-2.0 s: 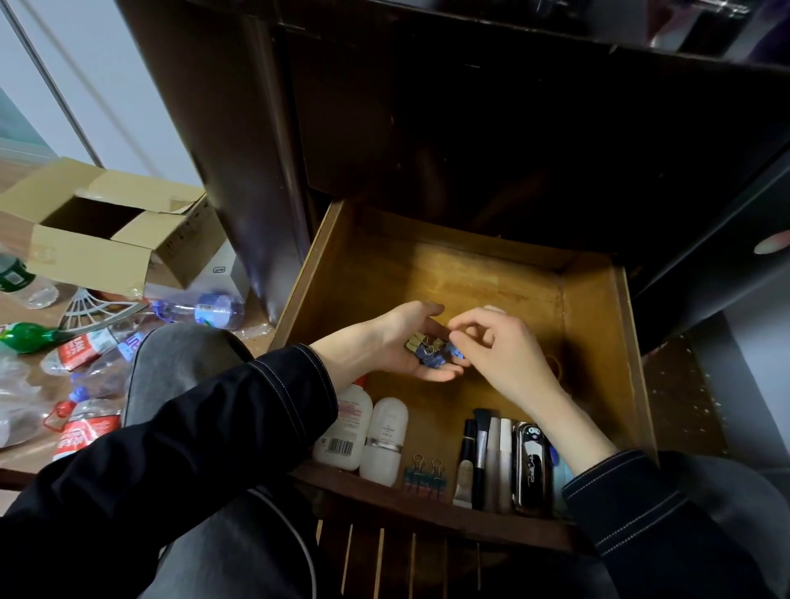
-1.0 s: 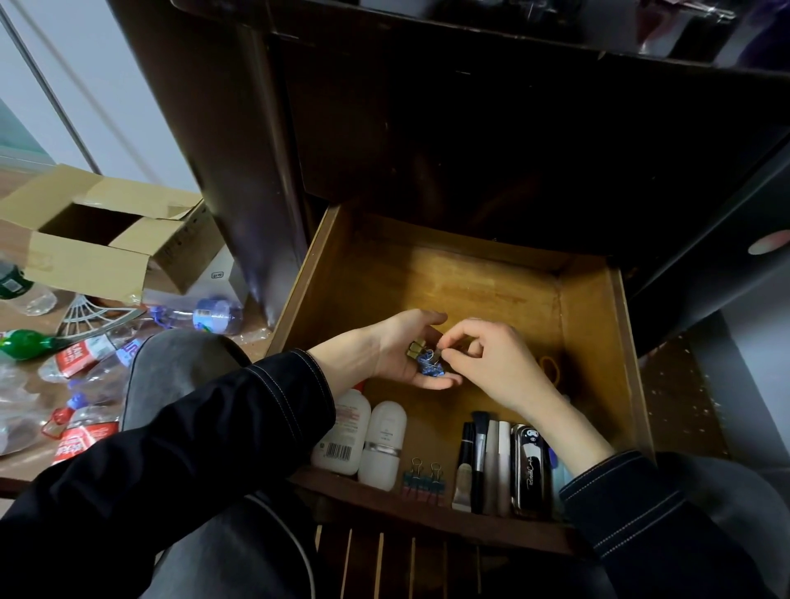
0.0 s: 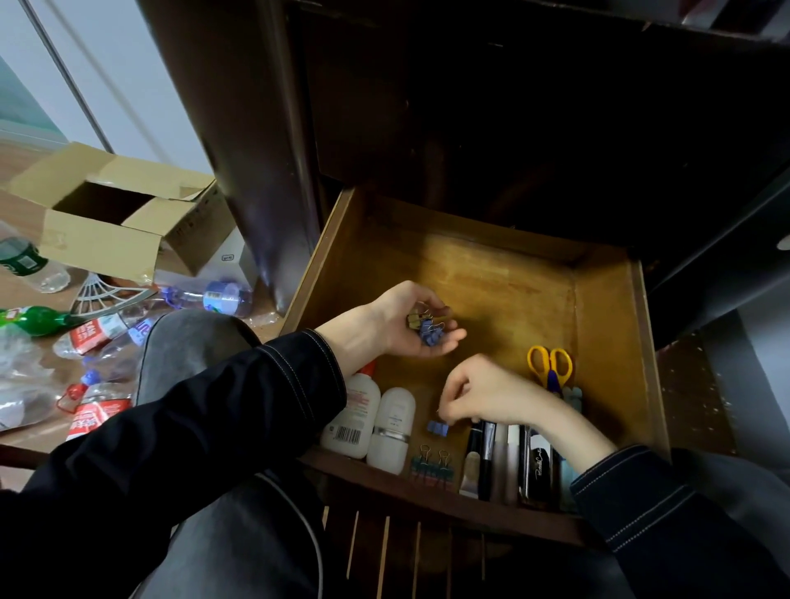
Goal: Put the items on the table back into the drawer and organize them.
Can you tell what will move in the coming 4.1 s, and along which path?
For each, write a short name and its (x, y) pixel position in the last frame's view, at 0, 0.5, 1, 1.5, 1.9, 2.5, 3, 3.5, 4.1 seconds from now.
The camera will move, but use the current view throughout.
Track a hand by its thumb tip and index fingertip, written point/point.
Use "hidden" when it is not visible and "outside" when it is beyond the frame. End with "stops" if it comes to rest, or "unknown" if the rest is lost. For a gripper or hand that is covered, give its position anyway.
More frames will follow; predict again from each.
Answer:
small blue binder clip: (438, 427) (425, 455) stops
small blue binder clip: (432, 336) (447, 333) (446, 331) (453, 332) (453, 335) (472, 327) (461, 337) (455, 431) (444, 458)
small blue binder clip: hidden (438, 322) (437, 321) (442, 323) (440, 329) (444, 338) (442, 340) (437, 329) (440, 333)
left hand: (443, 312)/(451, 314) (447, 321)/(464, 315) (443, 315)/(463, 314) (445, 316)/(470, 319) (439, 313)/(458, 313) (451, 326)/(463, 327) (459, 331)/(462, 334) (444, 311)/(454, 318) (444, 315)/(457, 321)
right hand: (443, 415)/(443, 418) (435, 440)/(435, 440) (441, 392)/(451, 408) (449, 341)/(460, 334) (462, 335)/(464, 332) (481, 324)/(479, 323) (465, 325)/(465, 321) (460, 421)/(463, 426) (451, 444)/(450, 445)

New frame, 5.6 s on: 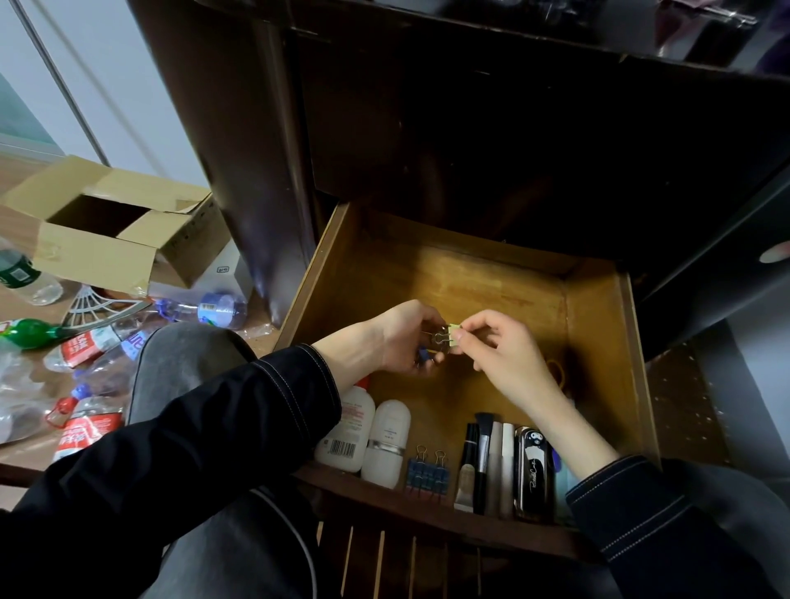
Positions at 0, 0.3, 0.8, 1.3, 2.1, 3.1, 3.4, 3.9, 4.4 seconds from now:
small yellow binder clip: (451, 336) (469, 331) (466, 338) (441, 409) (421, 453) stops
small yellow binder clip: hidden (443, 337) (438, 341) (426, 328) (429, 329) (463, 345) (459, 352) (453, 441) (442, 458)
small blue binder clip: (423, 354) (422, 352) (418, 353) (411, 345) (414, 344) (415, 351) (411, 346) stops
right hand: (454, 331)/(456, 334) (470, 326)/(471, 331) (457, 340)/(461, 330) (438, 398)/(440, 401) (424, 441)/(429, 444) (453, 351)/(455, 339) (455, 352)/(456, 347) (451, 429)/(451, 433) (446, 444)/(446, 446)

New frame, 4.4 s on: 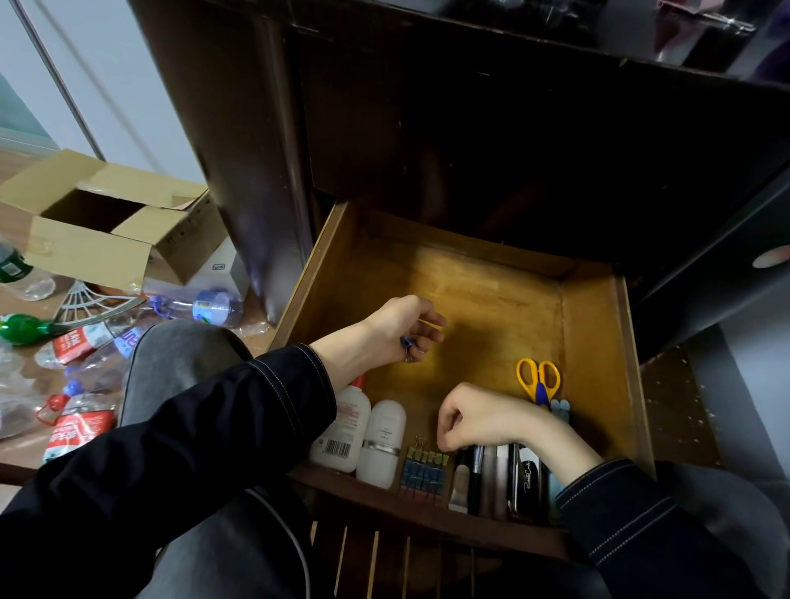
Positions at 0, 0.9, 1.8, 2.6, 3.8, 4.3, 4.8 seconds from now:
small blue binder clip: (407, 342) (441, 351) (438, 418) (429, 446) hidden hidden hidden
left hand: (429, 320)/(441, 327) (437, 320)/(455, 329) (411, 395)/(407, 394) (402, 390)/(399, 390) (497, 200)/(504, 200) outside outside
right hand: (441, 445)/(441, 446) (436, 358)/(441, 349) (442, 411)/(435, 402) (435, 438)/(432, 431) (597, 193)/(587, 179) (617, 13)/outside outside

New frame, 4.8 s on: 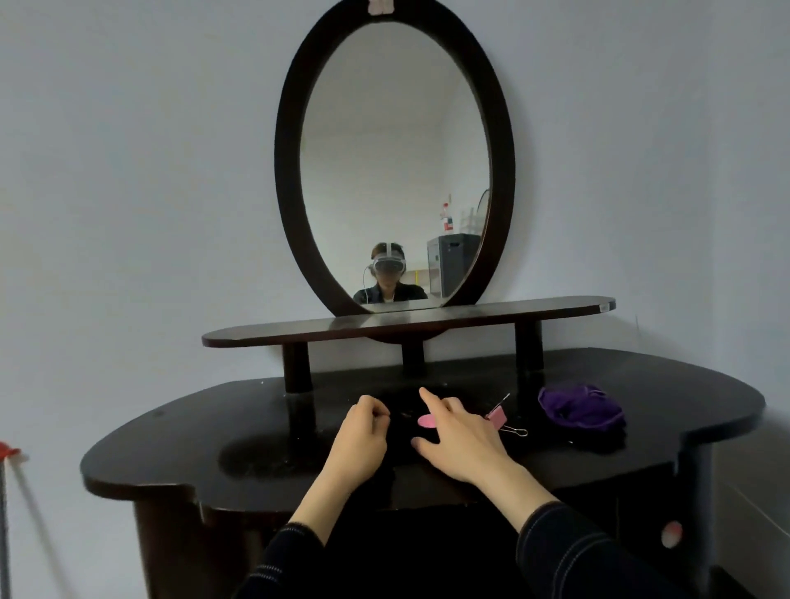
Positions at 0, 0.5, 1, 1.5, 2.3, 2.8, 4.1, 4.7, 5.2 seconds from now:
large pink binder clip: (496, 419) (492, 421) (489, 424) (475, 431) outside outside outside stops
round pink blush compact: (428, 422) (484, 427) (499, 429) (517, 432) hidden hidden outside outside outside
small white-capped bottle: (386, 431) (381, 430) (377, 429) (368, 439) hidden hidden hidden hidden hidden
left hand: (382, 414)/(386, 414) (380, 415)/(379, 420) (379, 417)/(383, 424) (379, 423)/(385, 428) outside outside outside stops
right hand: (414, 435)/(422, 382) (486, 396)/(480, 409) (501, 389)/(507, 408) (491, 400)/(490, 413) outside outside outside outside outside

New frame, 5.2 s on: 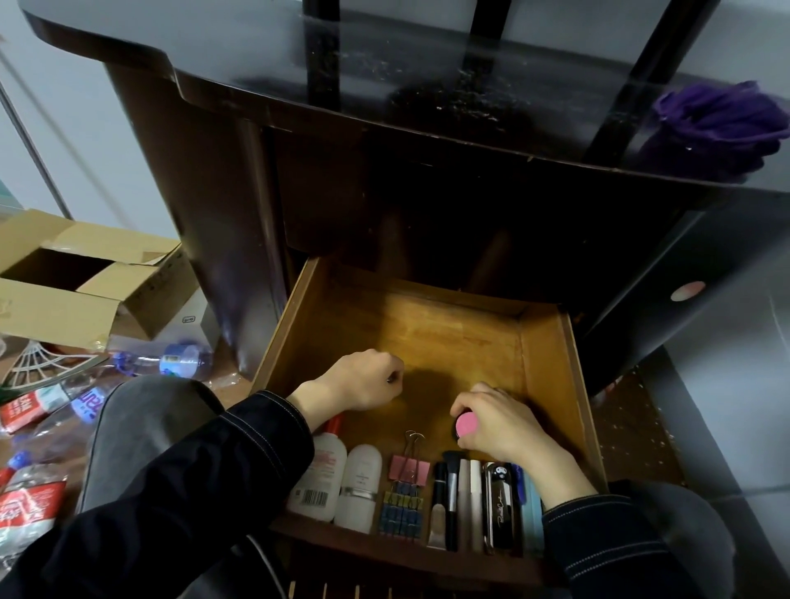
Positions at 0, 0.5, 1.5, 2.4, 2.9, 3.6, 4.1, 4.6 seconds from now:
round pink blush compact: (467, 425) (484, 438) (487, 447) stops
small white-capped bottle: hidden hidden (449, 363) (290, 385) (297, 427) (302, 457) stops
left hand: (396, 377)/(392, 389) (397, 383)/(398, 386) (368, 322)/(364, 314) (293, 332)/(291, 321) (294, 331)/(291, 321) (293, 330)/(289, 320) (322, 489)/(319, 472) (356, 540)/(340, 513)
right hand: (454, 439)/(448, 410) (473, 426)/(458, 423) (450, 387)/(451, 373) (330, 376)/(339, 352) (321, 391)/(330, 374) (328, 386)/(329, 375) (450, 541)/(454, 536) (487, 555)/(486, 531)

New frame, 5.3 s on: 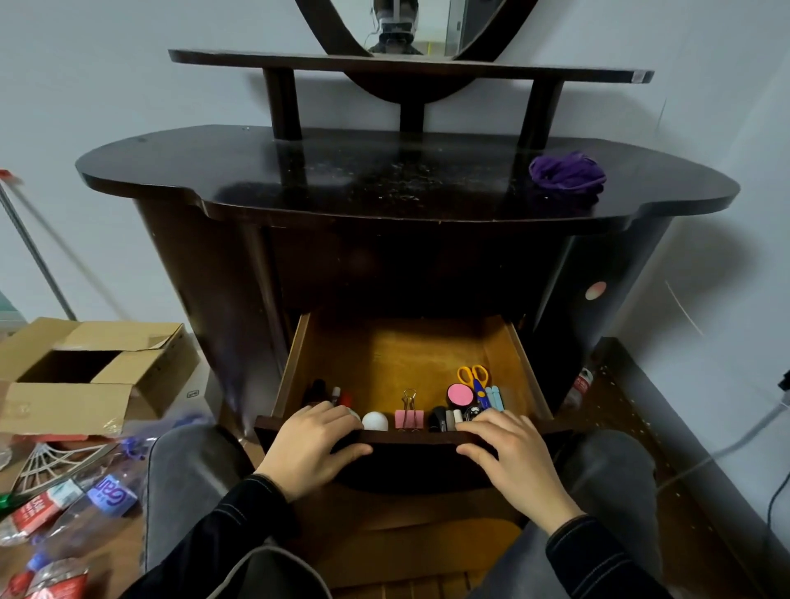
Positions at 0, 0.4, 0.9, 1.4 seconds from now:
wooden drawer: (411, 389) (410, 371) (408, 350) (407, 352)
left hand: (371, 442)/(357, 434) (373, 393)/(355, 383) (355, 378)/(350, 346) (380, 379)/(332, 343)
right hand: (460, 445)/(457, 426) (452, 394)/(453, 377) (461, 382)/(462, 351) (429, 382)/(473, 350)

